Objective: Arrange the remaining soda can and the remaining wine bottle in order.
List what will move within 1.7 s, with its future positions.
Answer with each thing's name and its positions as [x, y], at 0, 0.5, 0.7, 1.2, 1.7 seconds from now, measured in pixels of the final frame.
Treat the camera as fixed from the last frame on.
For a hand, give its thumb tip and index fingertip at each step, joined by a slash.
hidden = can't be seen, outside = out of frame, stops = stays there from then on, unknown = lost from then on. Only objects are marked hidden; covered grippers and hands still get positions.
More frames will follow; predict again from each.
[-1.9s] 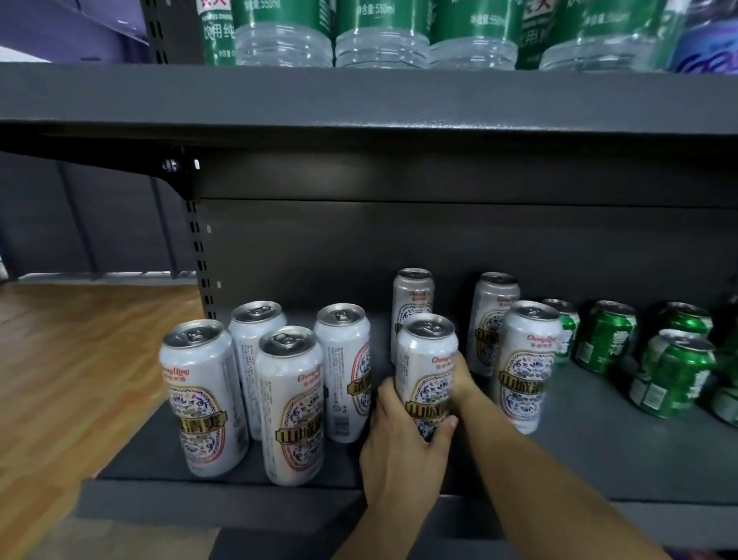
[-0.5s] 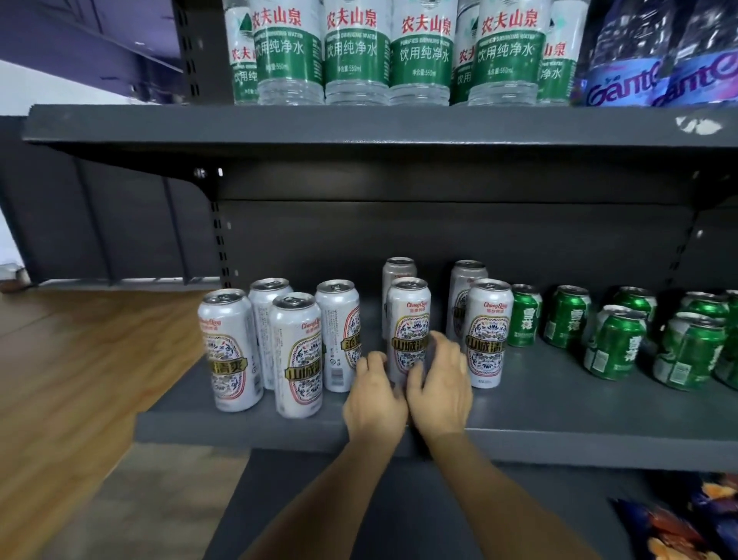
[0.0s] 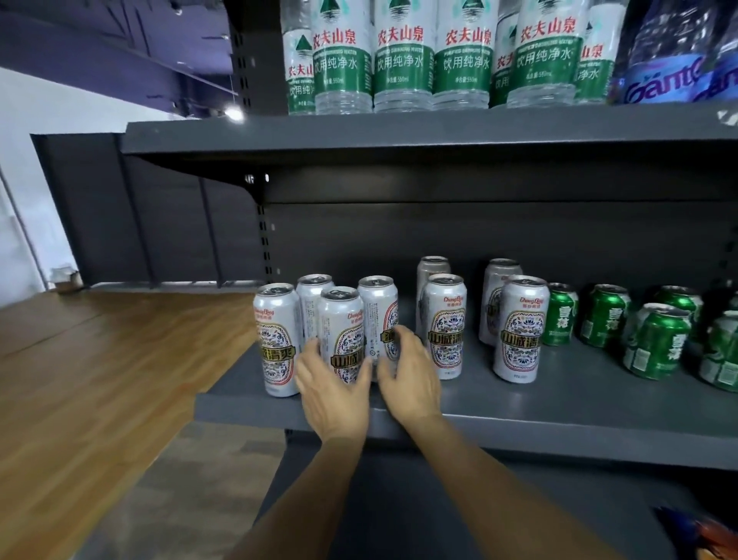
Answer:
right hand: [383, 354]/[398, 322] [362, 350]/[405, 320] [367, 357]/[402, 326] [362, 364]/[405, 326] [360, 365]/[390, 337]

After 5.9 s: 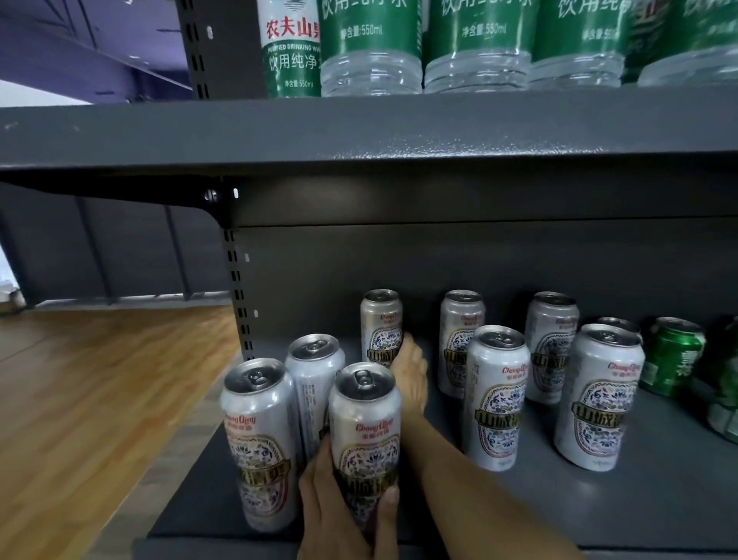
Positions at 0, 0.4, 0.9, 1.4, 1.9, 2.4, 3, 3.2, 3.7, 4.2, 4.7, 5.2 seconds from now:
tall white beer can: [367, 445] [364, 430] [411, 388] [396, 384] [390, 391] [389, 397] stops
tall white beer can: [315, 390] [315, 390] [315, 390] [315, 390] [315, 390] [315, 390] [323, 401] [319, 402] [305, 373] [319, 342] [313, 330] [313, 330]
tall white beer can: [262, 445] [262, 445] [262, 445] [262, 445] [262, 445] [262, 445] [248, 422] [246, 414] [228, 388] [241, 382] [235, 393] [300, 401]
left hand: [404, 491]/[345, 424] [406, 487]/[342, 441] [435, 431]/[388, 397] [404, 419]/[371, 385] [388, 479]/[383, 436] [295, 472]/[213, 418] [289, 442]/[245, 408] [285, 435]/[247, 397] [267, 399]/[221, 386] [274, 406]/[235, 385] [271, 426]/[233, 394] [323, 445]/[304, 401]
right hand: [375, 365]/[407, 334] [408, 397]/[386, 393] [401, 424]/[406, 401] [382, 429]/[395, 394] [400, 433]/[427, 395] [345, 458]/[354, 411] [306, 449]/[363, 400] [300, 442]/[344, 407] [274, 405]/[319, 374] [293, 368]/[327, 349] [299, 388]/[305, 357] [320, 439]/[323, 395]

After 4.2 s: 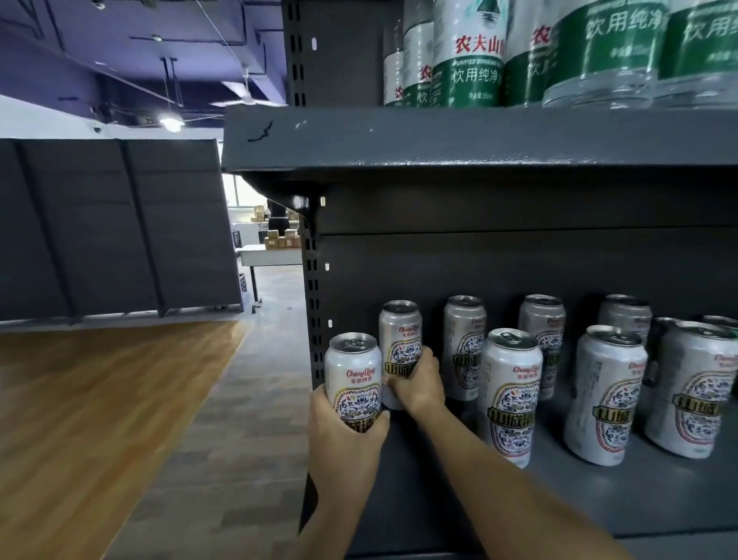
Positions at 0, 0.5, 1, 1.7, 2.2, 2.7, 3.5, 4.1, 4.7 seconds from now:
tall white beer can: [354, 393] [360, 403] [429, 407] [411, 401] [425, 410] [425, 410] hidden hidden hidden
left hand: [387, 415]/[343, 396] [396, 436]/[350, 405] [450, 452]/[422, 408] [432, 442]/[382, 406] [526, 487]/[485, 452] outside unknown
right hand: [379, 377]/[407, 356] [409, 396]/[408, 364] [452, 445]/[444, 401] [450, 467]/[440, 420] [614, 525]/[589, 463] outside unknown

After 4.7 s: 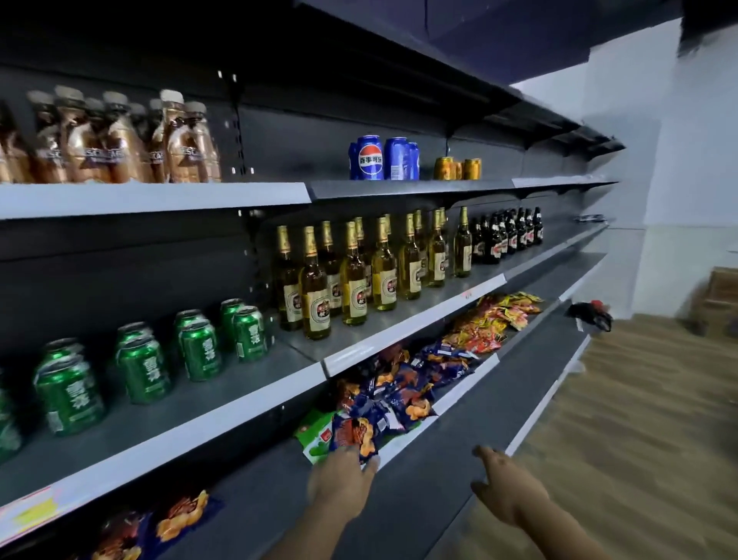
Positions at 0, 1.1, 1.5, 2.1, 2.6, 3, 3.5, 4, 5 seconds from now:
short green beer can: [143, 368] [143, 368] [143, 368] [143, 368] [143, 368] [149, 363] [146, 359] [78, 386] [150, 365]
left hand: [377, 451]/[361, 453] [342, 332]/[331, 328] [259, 354]/[244, 353] [222, 350]/[173, 339] [208, 337]/[177, 339] [168, 353]/[108, 345] [155, 347]/[110, 328] [89, 377]/[49, 358] outside
right hand: [470, 479]/[470, 447] [382, 328]/[371, 320] [305, 337]/[294, 326] [240, 354]/[263, 326] [245, 353]/[263, 328] [239, 325]/[262, 308] [239, 317]/[263, 303] [164, 342]/[183, 322] outside/[13, 369]

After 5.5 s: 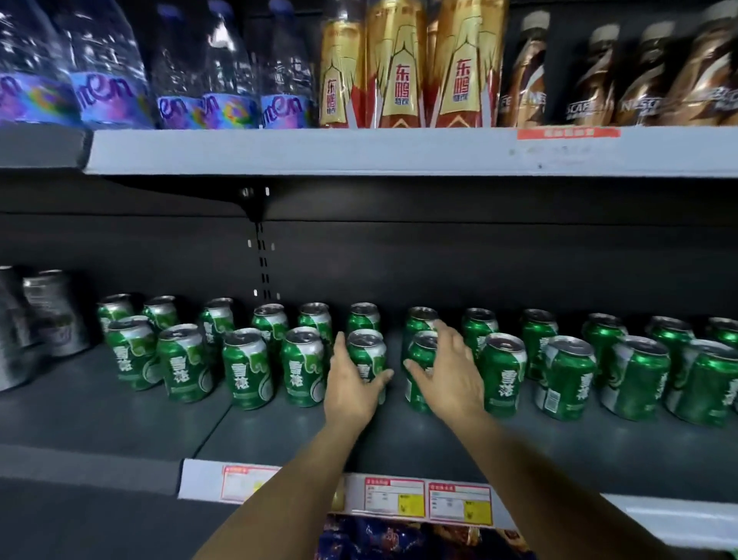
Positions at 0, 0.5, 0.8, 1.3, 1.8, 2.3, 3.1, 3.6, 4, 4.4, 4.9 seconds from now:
short green beer can: [367, 364] [365, 364] [322, 368] stops
short green beer can: [186, 363] [186, 363] [186, 363] [186, 363] [185, 355] [157, 361] [180, 358] [195, 352] stops
short green beer can: [135, 351] [135, 351] [135, 351] [135, 351] [135, 351] [135, 351] [116, 349] [104, 350] [106, 351] [108, 351] [118, 353]
left hand: [390, 369]/[339, 330] [383, 373]/[344, 338] [350, 367]/[335, 350] [215, 347]/[190, 333] [198, 359]/[165, 326] [125, 333]/[116, 322] [139, 348]/[128, 323] [101, 316]/[90, 298] [104, 333]/[102, 299] [88, 332]/[82, 297] [92, 357]/[97, 315]
right hand: [407, 356]/[438, 313] [411, 364]/[439, 326] [409, 369]/[438, 331] [348, 342]/[369, 312] [208, 361]/[238, 306] [201, 354]/[231, 322] [156, 343]/[183, 304] [79, 322]/[125, 291] [94, 344]/[124, 304] [90, 353]/[138, 297] [101, 352]/[138, 307]

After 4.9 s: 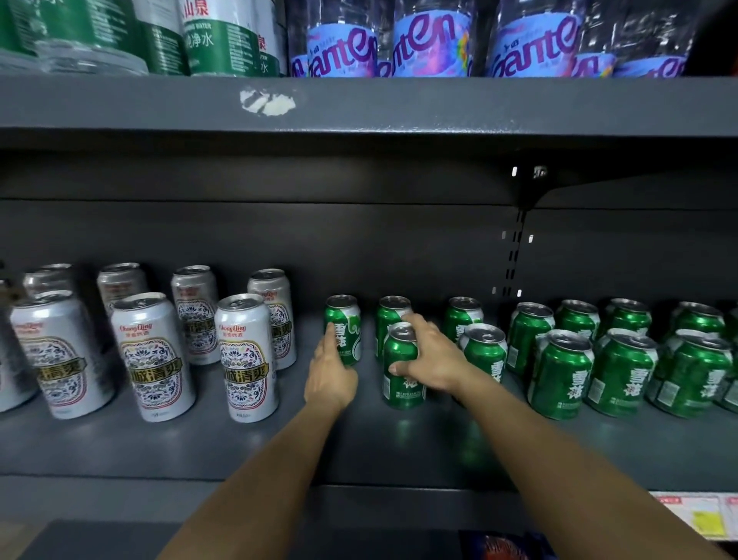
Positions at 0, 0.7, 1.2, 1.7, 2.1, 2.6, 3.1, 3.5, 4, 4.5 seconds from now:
tall white beer can: [153, 357] [153, 357] [153, 357] [153, 357] [153, 357] [153, 357] [153, 357] [167, 344] [170, 356] [170, 356]
tall white beer can: [247, 357] [247, 357] [247, 357] [247, 357] [247, 357] [247, 357] [247, 357] [250, 358] [258, 357] [263, 357]
left hand: [342, 370]/[328, 321] [387, 389]/[359, 359] [500, 503]/[448, 458] outside/[467, 542] outside [322, 525]/[268, 483] [170, 386]/[95, 371] [187, 381]/[147, 354] outside [19, 378]/outside
right hand: [387, 366]/[402, 311] [464, 400]/[465, 360] [670, 526]/[662, 456] outside/[717, 485] outside/[698, 514] [508, 507]/[505, 438] [265, 407]/[303, 360] [234, 404]/[274, 358] [240, 405]/[277, 367] [243, 408]/[278, 371]

